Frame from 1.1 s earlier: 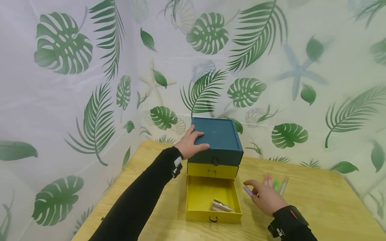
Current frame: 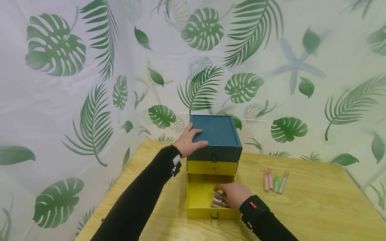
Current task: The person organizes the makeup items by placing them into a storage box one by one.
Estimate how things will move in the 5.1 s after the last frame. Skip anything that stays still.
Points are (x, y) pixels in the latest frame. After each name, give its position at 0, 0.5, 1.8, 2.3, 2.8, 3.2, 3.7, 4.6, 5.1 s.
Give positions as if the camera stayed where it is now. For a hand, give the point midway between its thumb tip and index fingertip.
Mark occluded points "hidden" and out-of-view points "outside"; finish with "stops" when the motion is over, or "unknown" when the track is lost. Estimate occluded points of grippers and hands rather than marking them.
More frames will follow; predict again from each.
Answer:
pink lip gloss tube: (266, 181) (266, 181) (266, 181) (257, 178) (250, 188) (249, 184) (227, 180) (215, 187) (214, 194)
right hand: (221, 187) (220, 189) (260, 168) (258, 179) (253, 182) (251, 180) (231, 176) (219, 183) (219, 189)

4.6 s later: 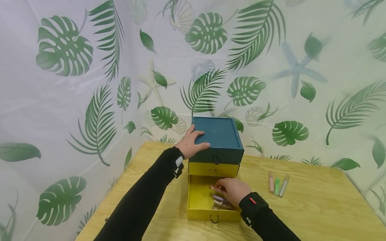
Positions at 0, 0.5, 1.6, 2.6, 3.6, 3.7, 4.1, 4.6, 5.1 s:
pink lip gloss tube: (217, 189) (215, 196) (221, 200) stops
pink lip gloss tube: (271, 182) (271, 182) (271, 182) (271, 182) (247, 190) (245, 191) (245, 188) (244, 186) (228, 187)
right hand: (220, 185) (220, 191) (230, 178) (264, 176) (251, 187) (250, 188) (249, 185) (248, 184) (232, 183)

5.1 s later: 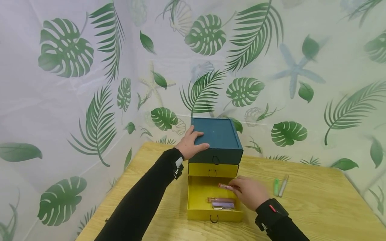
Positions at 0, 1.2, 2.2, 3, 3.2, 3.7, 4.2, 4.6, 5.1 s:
pink lip gloss tube: (227, 187) (212, 191) (216, 190) stops
green lip balm tube: (276, 187) (276, 187) (276, 187) (273, 182) (264, 184) (255, 194) (236, 185) (221, 189) (216, 195)
right hand: (232, 183) (220, 189) (238, 177) (267, 182) (264, 186) (259, 189) (241, 180) (225, 184) (221, 188)

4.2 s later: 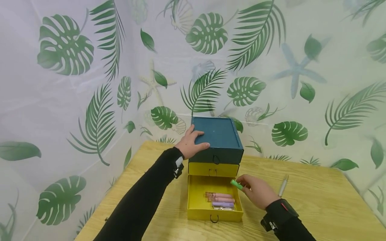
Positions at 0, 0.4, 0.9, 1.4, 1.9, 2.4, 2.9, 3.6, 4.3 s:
green lip balm tube: (237, 185) (221, 189) (216, 195) (216, 196) (216, 194) (216, 194) (220, 196) stops
right hand: (241, 180) (226, 184) (221, 188) (222, 190) (221, 189) (220, 188) (220, 186) (274, 175) unknown

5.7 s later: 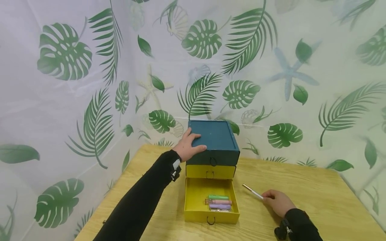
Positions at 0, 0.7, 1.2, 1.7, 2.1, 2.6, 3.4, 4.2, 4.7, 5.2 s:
white and gold makeup pencil: (253, 192) (234, 188) (211, 189) (204, 189) (206, 193) (207, 193) (205, 189) stops
yellow drawer with black loop handle: (211, 202) (211, 202) (211, 202) (211, 202) (211, 202) (211, 202) (211, 202) (211, 202) (211, 197) (210, 191)
right hand: (261, 191) (246, 187) (228, 187) (220, 188) (221, 190) (223, 190) (220, 188) (213, 221) (212, 218) (211, 206)

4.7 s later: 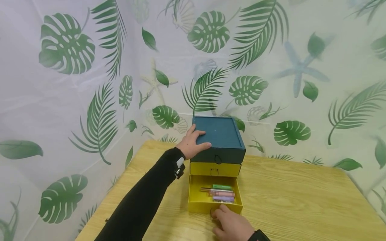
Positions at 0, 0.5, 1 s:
yellow drawer with black loop handle: (215, 195) (214, 189) (213, 183)
right hand: (217, 216) (216, 204) (216, 193)

